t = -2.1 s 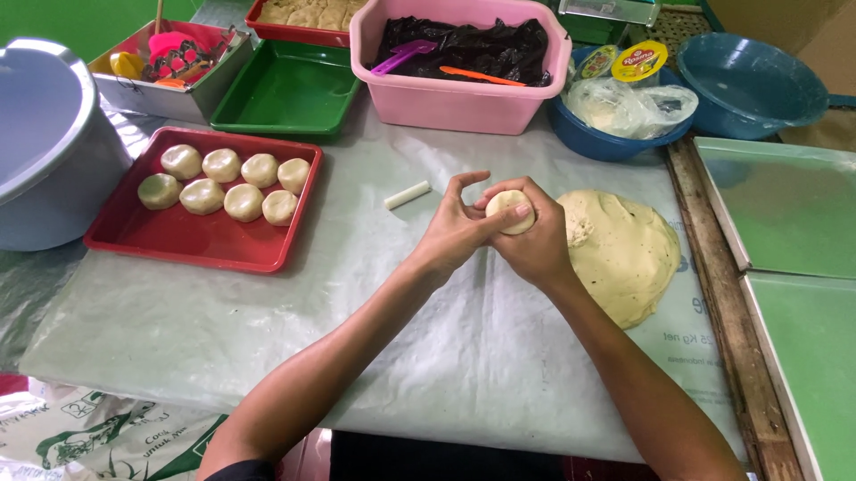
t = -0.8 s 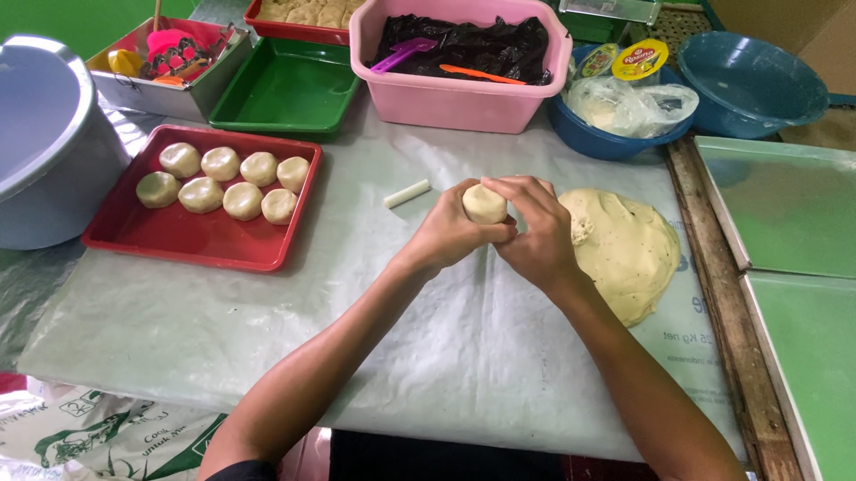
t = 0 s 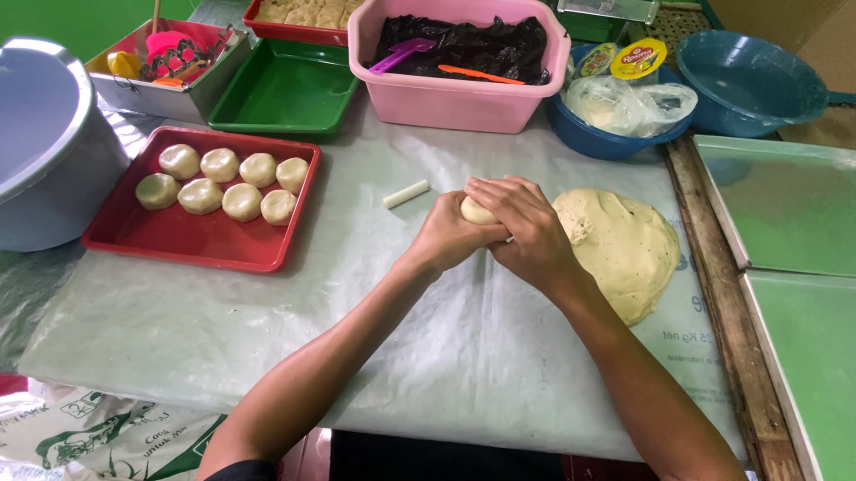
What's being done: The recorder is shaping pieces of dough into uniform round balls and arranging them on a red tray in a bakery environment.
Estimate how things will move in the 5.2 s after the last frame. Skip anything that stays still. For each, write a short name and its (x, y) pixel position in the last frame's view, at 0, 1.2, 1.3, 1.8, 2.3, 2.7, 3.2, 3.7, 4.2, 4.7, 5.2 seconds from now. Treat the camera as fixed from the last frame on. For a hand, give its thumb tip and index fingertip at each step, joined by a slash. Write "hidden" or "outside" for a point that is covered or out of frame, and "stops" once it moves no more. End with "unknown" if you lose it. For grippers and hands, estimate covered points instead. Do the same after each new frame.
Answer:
round dough ball: (477, 210) (497, 208) (500, 216) (502, 217) (492, 201) (485, 199) (477, 207) (474, 211) (480, 209) (487, 206) (488, 194)
left hand: (519, 229)/(501, 217) (509, 200)/(475, 162) (513, 208)/(475, 161) (517, 208)/(473, 164) (496, 177)/(478, 169) (526, 219)/(509, 197) (516, 227)/(499, 216) (517, 228)/(497, 220) (519, 231)/(498, 223) (519, 225)/(507, 205) (490, 179)/(484, 193)
right hand: (475, 214)/(466, 190) (466, 225)/(483, 185) (463, 231)/(477, 186) (460, 231)/(475, 187) (459, 230)/(486, 167) (476, 219)/(479, 178) (471, 219)/(465, 186) (471, 220)/(464, 197) (465, 225)/(455, 201) (478, 214)/(477, 183) (505, 185)/(488, 163)

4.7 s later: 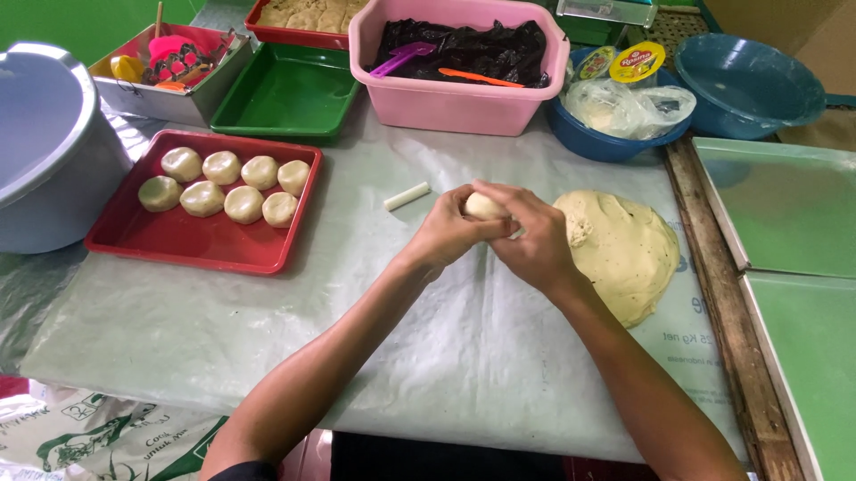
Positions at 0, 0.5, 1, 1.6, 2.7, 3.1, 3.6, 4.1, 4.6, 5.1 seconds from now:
round dough ball: (486, 207) (487, 195) (490, 203) (483, 225) (498, 189) (499, 121) (386, 92) (149, 234) stops
left hand: (518, 226)/(506, 206) (489, 181)/(483, 194) (499, 189)/(488, 196) (495, 226)/(471, 204) (467, 202)/(454, 192) (582, 263)/(582, 254) (620, 269)/(620, 255) (617, 284)/(621, 262) (635, 302)/(635, 282) (577, 286)/(568, 261)
right hand: (477, 215)/(476, 184) (504, 186)/(486, 165) (469, 226)/(478, 172) (469, 246)/(463, 210) (502, 197)/(506, 164) (501, 155)/(499, 90) (405, 124)/(386, 89) (393, 109)/(375, 65) (460, 154)/(446, 121) (658, 250)/(660, 222)

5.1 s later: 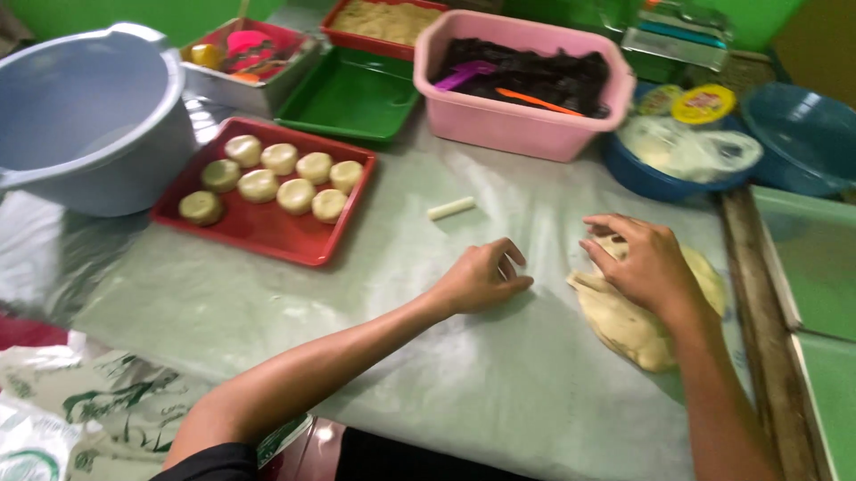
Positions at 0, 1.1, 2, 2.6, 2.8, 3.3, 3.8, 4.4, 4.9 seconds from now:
small piece of dough: hidden hidden hidden hidden hidden (556, 251) (477, 233) (462, 233) (455, 238)
left hand: (525, 288)/(517, 268) (519, 285)/(507, 260) (512, 275)/(496, 238) (545, 313)/(530, 237) (545, 315)/(533, 246) (535, 303)/(531, 253) (452, 215)/(491, 221) (470, 213)/(487, 210) (474, 208)/(472, 234)
right hand: (587, 249)/(586, 226) (505, 222)/(502, 229) (492, 228)/(531, 260) (562, 180)/(556, 236) (580, 174)/(568, 232) (593, 178)/(579, 239) (521, 217)/(497, 207) (462, 256)/(472, 226) (457, 267)/(476, 240)

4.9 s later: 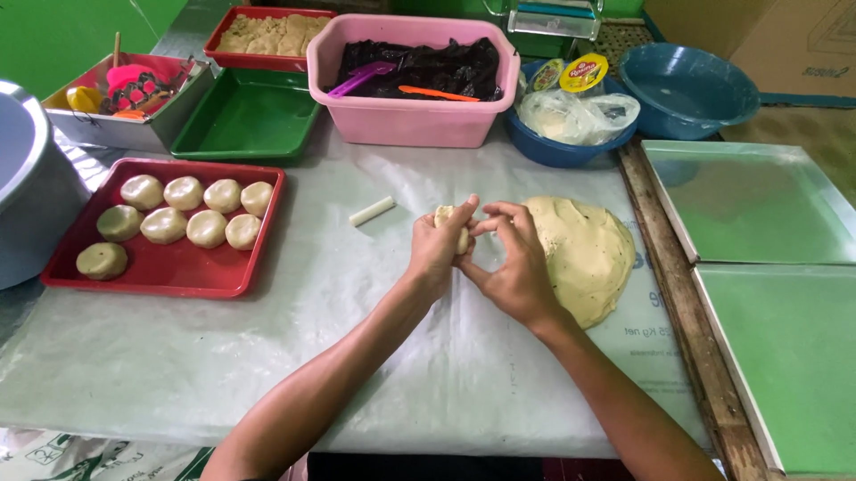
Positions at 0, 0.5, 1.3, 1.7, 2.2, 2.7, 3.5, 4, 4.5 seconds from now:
small piece of dough: (452, 228) (450, 222) (475, 243) (471, 242) (476, 262) (479, 240) (469, 235) (515, 248) (504, 205)
left hand: (473, 197)/(470, 225) (478, 210)/(460, 240) (497, 240)/(497, 226) (498, 222)/(493, 247) (487, 210)/(496, 245) (498, 228)/(502, 237) (449, 186)/(482, 223) (445, 194)/(507, 213) (452, 184)/(476, 189)
right hand: (453, 259)/(474, 232) (500, 286)/(499, 261) (511, 269)/(509, 261) (498, 247)/(499, 238) (488, 250)/(488, 213) (497, 228)/(503, 203) (465, 252)/(470, 209) (505, 213)/(494, 236) (524, 168)/(502, 189)

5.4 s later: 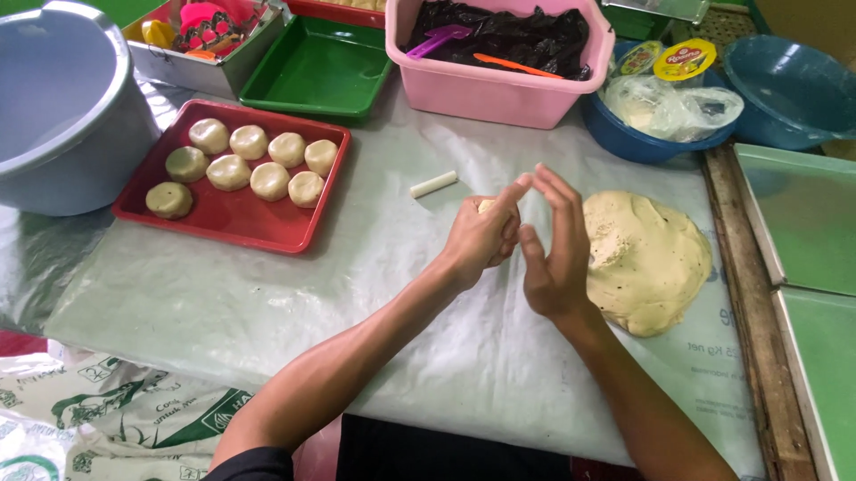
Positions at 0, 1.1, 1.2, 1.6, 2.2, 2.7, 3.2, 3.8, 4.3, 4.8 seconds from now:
small piece of dough: (490, 210) (551, 277) (556, 262) (498, 250) (541, 264) (580, 278) (515, 246) (526, 217) (521, 209) (541, 234)
left hand: (523, 174)/(508, 232) (556, 246)/(549, 188) (562, 266)/(550, 187) (478, 183)/(465, 132) (534, 238)/(528, 140) (604, 346)/(596, 200) (514, 194)/(492, 134) (552, 215)/(536, 206) (547, 198)/(531, 198) (566, 238)/(527, 178)
right hand: (523, 226)/(528, 178) (575, 246)/(594, 170) (592, 221)/(588, 156) (526, 252)/(505, 184) (533, 225)/(507, 190) (648, 202)/(589, 150) (569, 219)/(513, 180) (582, 211)/(568, 173) (509, 231)/(531, 182) (507, 240)/(529, 175)

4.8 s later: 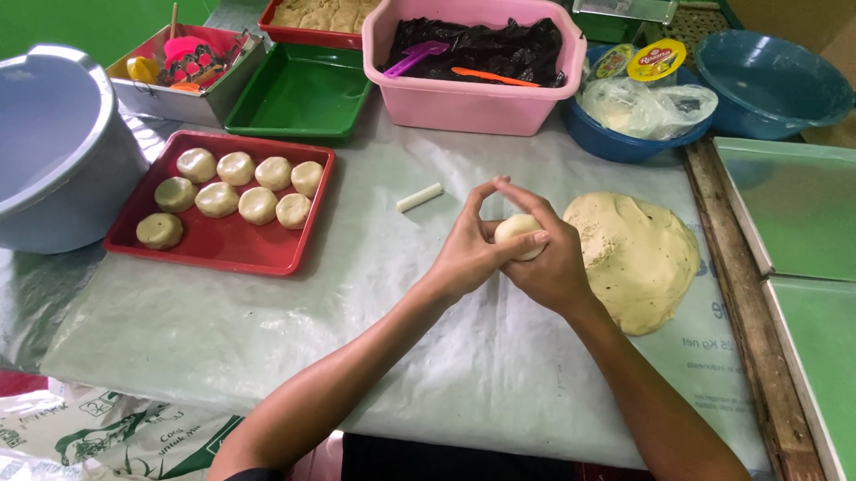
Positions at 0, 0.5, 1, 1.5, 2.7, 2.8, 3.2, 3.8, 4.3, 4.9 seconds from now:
small piece of dough: (519, 237) (524, 236) (525, 232) (525, 239) (517, 233) (520, 242) (516, 241) (510, 232) (495, 235) (490, 237)
left hand: (543, 239)/(503, 183) (536, 240)/(504, 192) (537, 235)/(508, 192) (538, 242)/(507, 184) (534, 235)/(499, 180) (534, 241)/(504, 183) (532, 227)/(502, 188) (546, 266)/(517, 191) (530, 258)/(516, 245) (538, 256)/(517, 244)
right hand: (487, 245)/(502, 180) (497, 236)/(503, 223) (498, 237)/(508, 216) (497, 247)/(503, 192) (491, 250)/(506, 191) (491, 254)/(495, 203) (482, 250)/(493, 220) (505, 241)/(503, 207) (491, 242)/(483, 207) (492, 242)/(479, 215)

